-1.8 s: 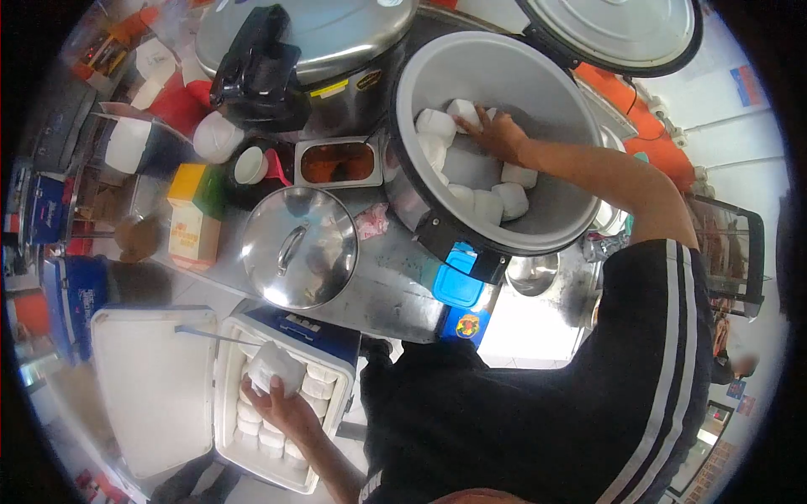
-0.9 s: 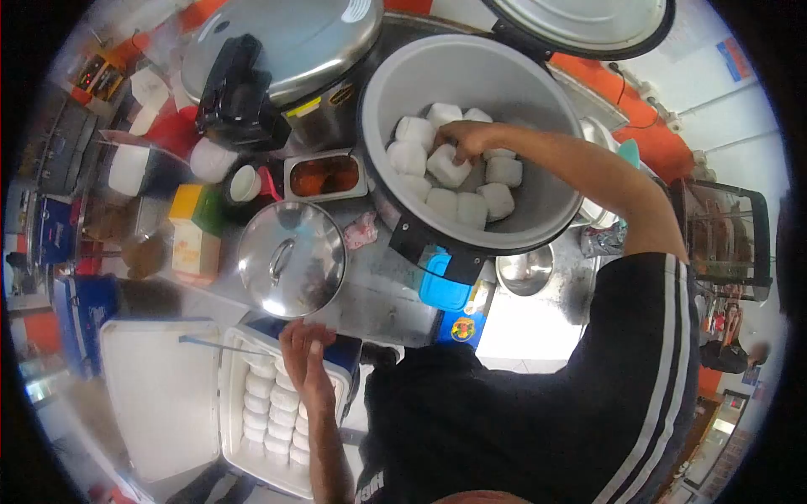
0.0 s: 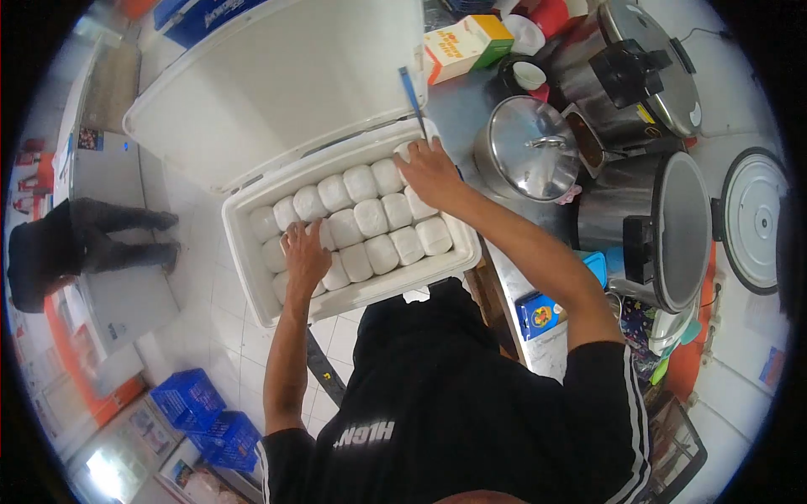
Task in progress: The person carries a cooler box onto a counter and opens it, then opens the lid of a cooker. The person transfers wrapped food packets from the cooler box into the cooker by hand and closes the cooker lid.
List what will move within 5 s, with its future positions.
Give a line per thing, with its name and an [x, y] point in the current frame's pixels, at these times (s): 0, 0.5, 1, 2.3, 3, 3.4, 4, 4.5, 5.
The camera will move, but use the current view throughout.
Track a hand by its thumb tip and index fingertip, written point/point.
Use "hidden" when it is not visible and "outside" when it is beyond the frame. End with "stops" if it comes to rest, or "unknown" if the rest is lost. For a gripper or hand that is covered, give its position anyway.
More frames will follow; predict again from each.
white wrapped food packet: [409, 159] [390, 172] [610, 237] hidden hidden hidden [658, 218] stops
white wrapped food packet: [320, 234] [321, 240] [372, 221] [389, 218] [460, 225] [671, 230] [640, 243] [642, 241] [633, 240]
white wrapped food packet: hidden [294, 245] hidden hidden [399, 228] [538, 243] [565, 250] [568, 242] [582, 245]
left hand: [326, 250]/[318, 218] [330, 259]/[322, 229] [371, 213]/[364, 201] [392, 238]/[375, 211] [384, 224]/[422, 206] [537, 247]/[529, 204] [560, 255]/[561, 218] [563, 248]/[562, 210] [581, 250]/[572, 205]
right hand: [405, 183]/[394, 160] [402, 170]/[398, 152] [636, 279]/[630, 213] [680, 198]/[684, 184] [462, 247]/[469, 189] [671, 251]/[672, 221] [640, 259]/[640, 220] [640, 248]/[645, 225] [635, 253]/[641, 247]

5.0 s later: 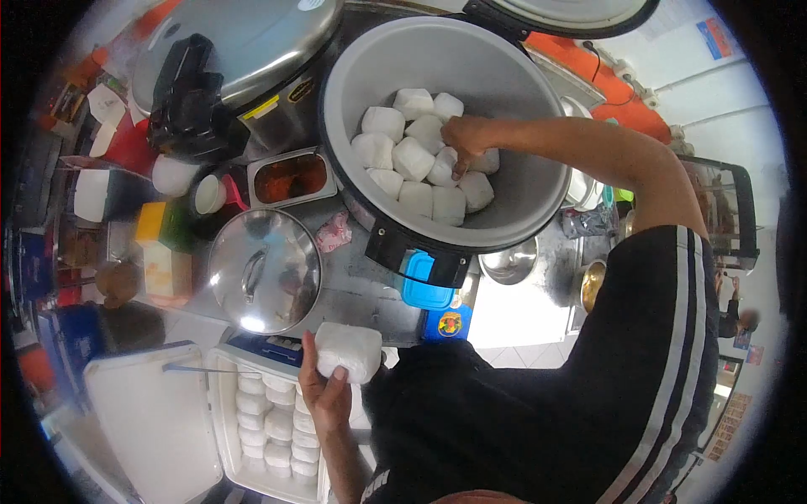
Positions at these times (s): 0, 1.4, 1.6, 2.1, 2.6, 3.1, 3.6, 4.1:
white wrapped food packet: hidden hidden hidden [307, 421] [307, 421] [308, 424] [299, 439] [396, 139]
white wrapped food packet: hidden [276, 426] [275, 430] [274, 424] [276, 437] [278, 450] [281, 437] [270, 421]
white wrapped food packet: hidden hidden [276, 456] [276, 456] [277, 455] [279, 458] [281, 446] [258, 437]
left hand: [343, 374]/[304, 329] [288, 442]/[272, 436] [299, 439]/[271, 435] [282, 422]/[258, 423] [278, 460]/[263, 457] [287, 461]/[269, 447] [290, 450]/[267, 440] [267, 450]/[245, 423]
right hand: [459, 176]/[460, 156] [322, 408]/[290, 395] [298, 439]/[279, 430] [279, 409]/[259, 400] [299, 402]/[271, 404] [311, 447]/[303, 426] [314, 448]/[297, 443] [424, 245]/[388, 134]

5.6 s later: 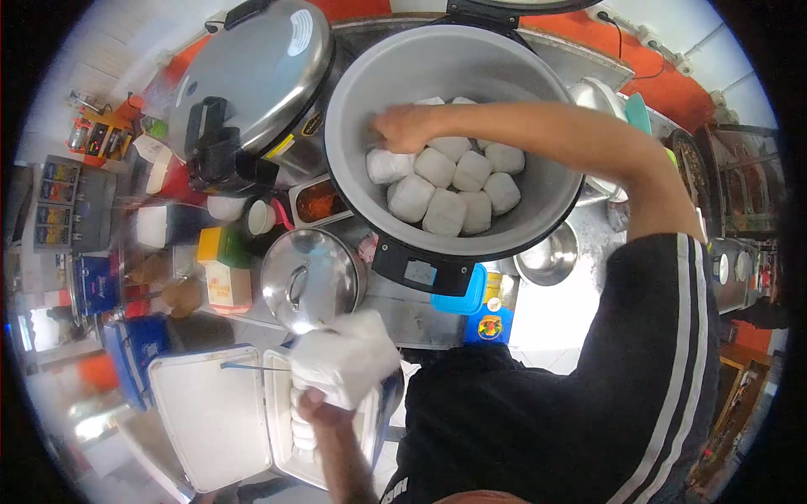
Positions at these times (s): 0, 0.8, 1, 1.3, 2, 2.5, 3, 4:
white wrapped food packet: [363, 343] [476, 205] [484, 209] stops
white wrapped food packet: [325, 368] [378, 281] [375, 301] [380, 256] [511, 189] hidden hidden hidden
white wrapped food packet: hidden hidden hidden hidden hidden [355, 436] [355, 436] [346, 461]
white wrapped food packet: hidden hidden hidden hidden hidden [351, 425] [353, 426] [343, 454]
left hand: [307, 392]/[316, 336] [362, 325]/[331, 246] [355, 347]/[337, 269] [369, 276]/[342, 205] [348, 407]/[333, 362] [347, 434]/[332, 427] [358, 435]/[343, 424] [346, 463]/[341, 444]
right hand: [372, 146]/[375, 134] [497, 209]/[461, 182] [488, 216]/[462, 183] [421, 201]/[397, 155] [486, 187]/[491, 169] [318, 421]/[307, 414] [338, 385]/[319, 375] [357, 427]/[353, 414]

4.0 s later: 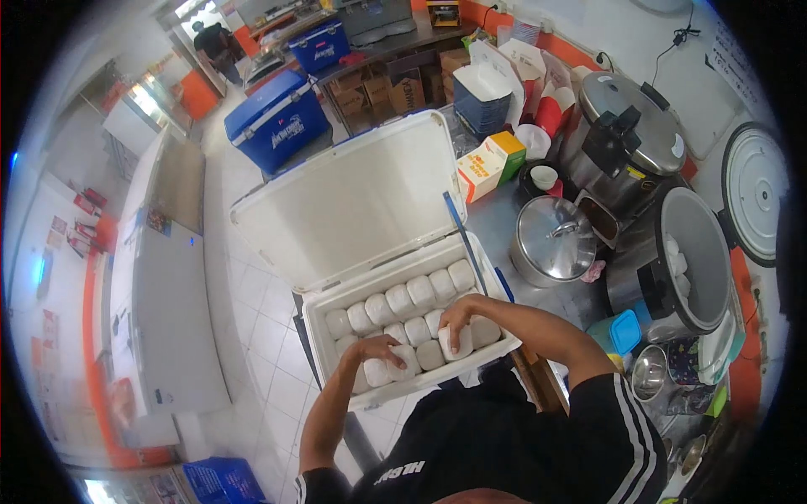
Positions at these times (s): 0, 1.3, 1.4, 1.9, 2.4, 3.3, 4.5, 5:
white wrapped food packet: [455, 340] [681, 227] [678, 248] [677, 234] stops
white wrapped food packet: [378, 370] [557, 341] [555, 340] [588, 321] [695, 229] hidden hidden hidden
white wrapped food packet: [402, 362] [581, 327] [579, 327] [612, 306] [669, 251] [698, 239] hidden hidden
left hand: [403, 370]/[400, 354] [567, 352]/[572, 336] [563, 351]/[571, 335] [597, 331]/[603, 314] [672, 275]/[664, 243] [691, 248]/[682, 223] [408, 364]/[405, 346] [383, 382]/[391, 354]
right hand: [457, 354]/[448, 345] [682, 219]/[680, 224] [679, 235]/[679, 244] [683, 228]/[686, 236] [697, 239]/[704, 211] [697, 255]/[701, 229] [439, 302]/[437, 290] [440, 286]/[433, 275]

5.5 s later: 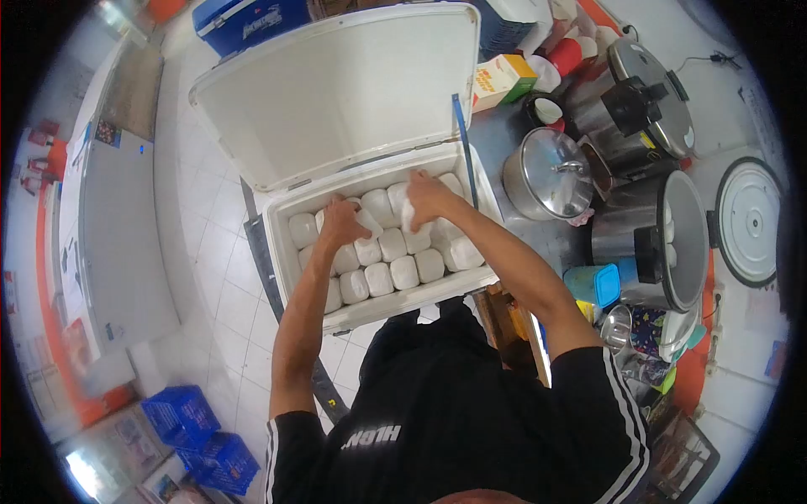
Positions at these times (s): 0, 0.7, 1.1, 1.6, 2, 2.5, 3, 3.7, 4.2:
white wrapped food packet: [411, 212] [383, 229] [625, 217] [662, 260] [656, 259] [652, 264] [663, 249] [662, 254] [661, 258]
white wrapped food packet: [349, 212] [313, 222] [322, 223] [426, 217] [458, 230] [480, 240] [494, 238] [701, 198] [647, 233]
white wrapped food packet: [368, 222] [350, 211] [342, 247] [433, 250] [460, 264] [480, 272] [492, 271] [692, 220] [658, 234]
left hand: [367, 235]/[357, 209] [372, 261]/[364, 236] [391, 259]/[376, 234] [504, 261]/[494, 229] [528, 275]/[520, 242] [537, 282]/[534, 253] [540, 281]/[539, 252] [722, 224]/[716, 208] [657, 233]/[657, 239]
right hand: [421, 223]/[420, 195] [412, 251]/[408, 228] [680, 254]/[669, 218] [669, 248]/[667, 257] [663, 254]/[661, 258] [664, 259]/[652, 261] [667, 251]/[663, 243] [707, 232]/[726, 207] [665, 237]/[669, 225]

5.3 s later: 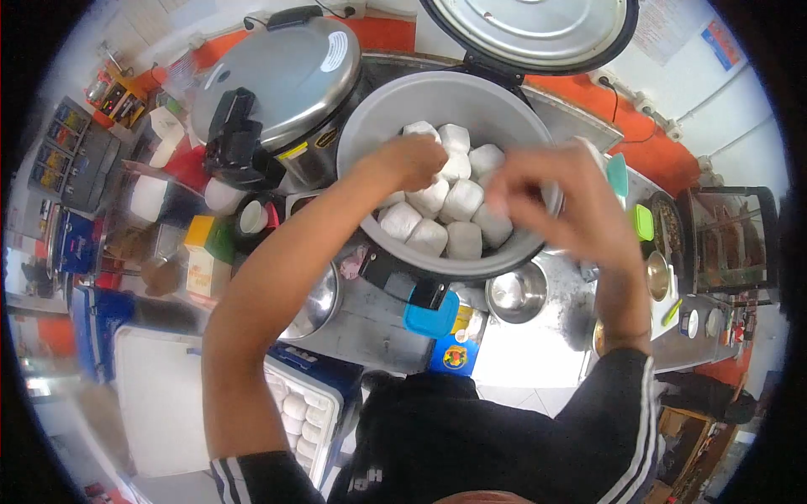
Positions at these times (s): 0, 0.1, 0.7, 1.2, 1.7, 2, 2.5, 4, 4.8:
white wrapped food packet: hidden hidden [318, 397] [318, 397] [313, 406] [315, 403] [310, 418] [403, 176] hidden
pair of white wrapped food packets: hidden hidden [266, 454] [266, 454] [266, 454] [269, 446] [277, 448] [329, 398] [361, 175]
left hand: [428, 182]/[431, 170] [435, 184]/[426, 182] [306, 465]/[298, 459] [306, 467]/[294, 453] [308, 469]/[292, 456] [278, 463]/[261, 453] [283, 461]/[265, 447] [340, 430]/[328, 400] [378, 211]/[361, 157]
right hand: [495, 212]/[497, 197] [478, 352]/[482, 343] [282, 406]/[278, 402] [289, 381]/[273, 373] [317, 425]/[315, 403] [320, 423]/[318, 401] [315, 432]/[306, 404] [388, 182]/[397, 179] [399, 260]/[369, 191]

